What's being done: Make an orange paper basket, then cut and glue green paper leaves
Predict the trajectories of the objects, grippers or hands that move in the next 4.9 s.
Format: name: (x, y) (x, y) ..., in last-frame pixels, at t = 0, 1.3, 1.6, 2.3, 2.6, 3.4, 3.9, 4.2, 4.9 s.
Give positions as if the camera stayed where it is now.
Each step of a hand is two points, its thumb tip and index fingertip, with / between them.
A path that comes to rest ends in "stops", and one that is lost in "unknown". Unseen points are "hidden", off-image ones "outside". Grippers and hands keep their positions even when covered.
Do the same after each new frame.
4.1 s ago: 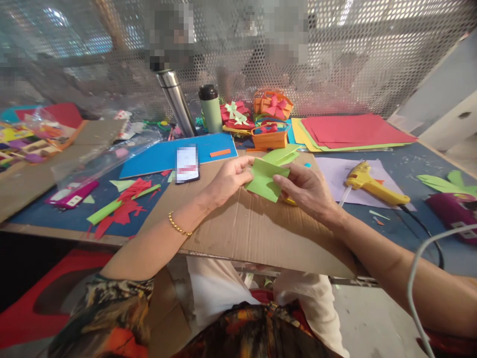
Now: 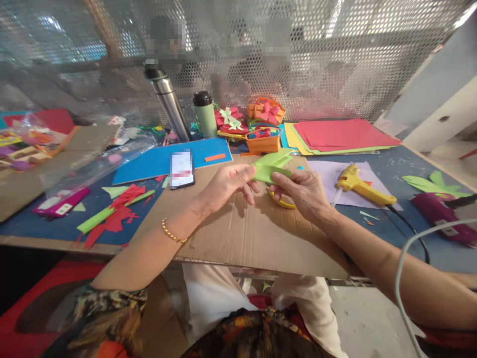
small folded green paper: (267, 174) (265, 182) (265, 182) (265, 184) (264, 183) (261, 179) stops
left hand: (263, 165)/(258, 182) (264, 183)/(252, 192) (265, 179)/(258, 189) (263, 179)/(253, 188) (268, 178)/(254, 190) (262, 173)/(250, 185) (261, 175)/(252, 188) (259, 174)/(253, 186) (264, 169)/(260, 186)
right hand: (267, 173)/(269, 190) (259, 182)/(270, 190) (260, 181)/(269, 189) (260, 182)/(269, 193) (258, 181)/(270, 193) (267, 172)/(272, 189) (256, 187)/(272, 188) (259, 183)/(270, 187) (267, 173)/(276, 190)

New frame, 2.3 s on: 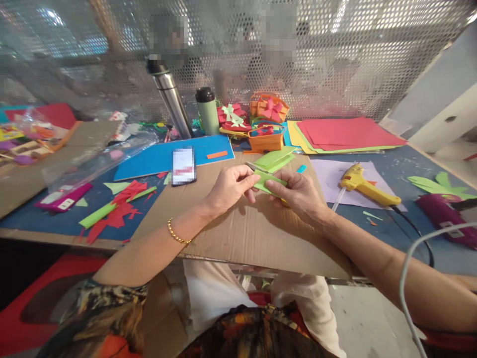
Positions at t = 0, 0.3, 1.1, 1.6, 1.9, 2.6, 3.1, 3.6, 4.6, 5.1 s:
small folded green paper: (267, 182) (266, 181) (264, 177) (265, 179) (265, 179) (264, 177) (268, 172) (260, 176) (264, 189) (263, 179)
left hand: (265, 177)/(255, 186) (271, 176)/(255, 188) (264, 171)/(252, 183) (263, 173)/(254, 186) (261, 173)/(255, 184) (267, 167)/(262, 184) (260, 166)/(264, 177) (256, 174)/(258, 171) (273, 194)/(264, 193) (267, 180)/(262, 184)
right hand: (262, 180)/(271, 192) (261, 179)/(272, 192) (270, 170)/(274, 187) (258, 185)/(274, 186) (261, 182)/(272, 185) (269, 171)/(278, 188) (277, 168)/(276, 186) (267, 176)/(273, 181) (271, 185)/(272, 184) (259, 186)/(271, 184)

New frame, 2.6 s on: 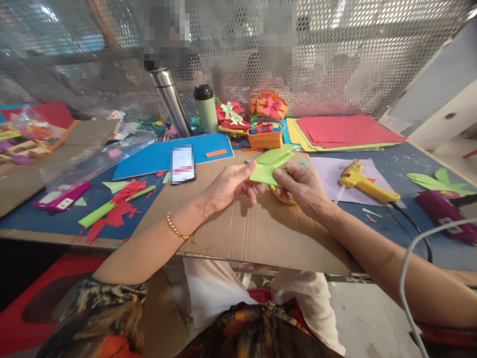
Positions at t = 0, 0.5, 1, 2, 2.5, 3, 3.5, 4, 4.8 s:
small folded green paper: (263, 175) (267, 170) (259, 174) (263, 187) (262, 177) (262, 181) (262, 181) (265, 180) (266, 183)
left hand: (266, 165)/(261, 182) (259, 164)/(263, 175) (255, 172)/(257, 168) (272, 191)/(264, 190) (267, 177)/(262, 182) (255, 176)/(260, 174) (254, 178)/(256, 179) (263, 183)/(267, 177) (277, 185)/(264, 193)
right hand: (268, 169)/(277, 186) (277, 166)/(275, 183) (266, 174)/(272, 179) (270, 183)/(271, 182) (258, 184)/(270, 182) (269, 181)/(268, 175) (269, 182)/(271, 179) (264, 177)/(272, 183) (268, 176)/(272, 185)

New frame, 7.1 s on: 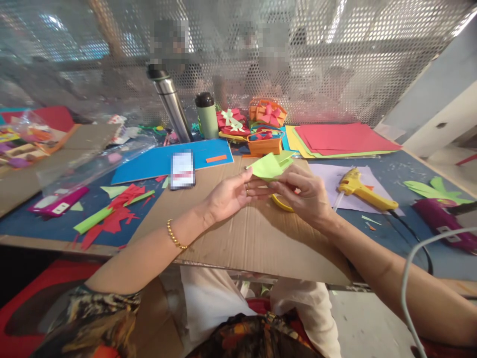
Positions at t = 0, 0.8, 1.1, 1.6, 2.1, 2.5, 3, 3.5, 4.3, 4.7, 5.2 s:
small folded green paper: (266, 168) (263, 172) (270, 179) (264, 175) (256, 180) (264, 181) (266, 185) (266, 182) (267, 185) (266, 183) (267, 180)
left hand: (258, 168)/(269, 177) (266, 176)/(269, 185) (273, 193)/(274, 189) (267, 176)/(269, 192) (257, 179)/(262, 181) (265, 174)/(275, 187) (272, 183)/(276, 195) (272, 181)/(274, 193) (272, 182)/(267, 193) (274, 180)/(266, 190) (269, 179)/(267, 193)
right hand: (270, 182)/(269, 190) (267, 187)/(271, 198) (271, 179)/(282, 194) (269, 189)/(270, 198) (267, 192)/(257, 194) (273, 184)/(269, 190) (270, 185)/(271, 186) (274, 173)/(281, 177) (265, 184)/(278, 192) (262, 186)/(269, 190) (260, 184)/(272, 188)

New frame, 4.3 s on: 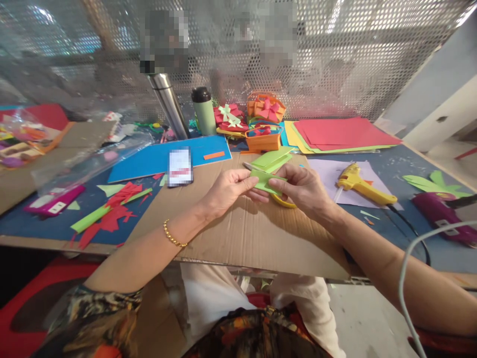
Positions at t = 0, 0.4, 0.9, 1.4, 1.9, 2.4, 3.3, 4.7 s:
small folded green paper: (265, 181) (264, 180) (265, 176) (256, 172) (262, 188) (262, 186) stops
left hand: (270, 178)/(265, 189) (272, 176)/(264, 187) (267, 175)/(265, 189) (255, 170)/(252, 181) (266, 180)/(259, 191) (272, 184)/(268, 185) (268, 183)/(263, 181) (276, 188)/(259, 191)
right hand: (262, 180)/(276, 188) (260, 183)/(268, 186) (258, 180)/(270, 185) (276, 174)/(269, 175) (266, 187)/(258, 192) (267, 190)/(257, 193) (268, 186)/(259, 190) (260, 193)/(257, 195)

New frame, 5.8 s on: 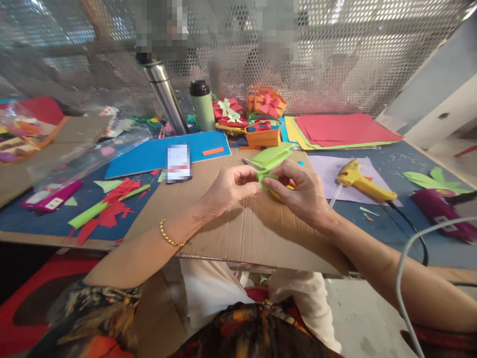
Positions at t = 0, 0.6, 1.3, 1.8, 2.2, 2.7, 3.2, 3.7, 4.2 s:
small folded green paper: (265, 178) (264, 179) (264, 178) (260, 186) (261, 184) (262, 180) (237, 153) (232, 155) (239, 161)
larger green paper sheet: (271, 155) (271, 155) (271, 155) (271, 155) (271, 155) (271, 155) (271, 155) (275, 142) (261, 180)
left hand: (265, 189)/(263, 188) (271, 183)/(258, 193) (271, 178)/(259, 187) (274, 187)/(259, 193) (275, 184)/(260, 193) (272, 181)/(259, 191) (237, 158)/(236, 161) (229, 161)/(230, 156) (254, 171)/(249, 168)
right hand: (265, 179)/(270, 186) (262, 176)/(272, 186) (270, 164)/(278, 178) (263, 180)/(279, 193) (263, 176)/(281, 193) (256, 181)/(275, 195) (280, 158)/(271, 151) (286, 134)/(279, 136) (266, 149)/(253, 140)

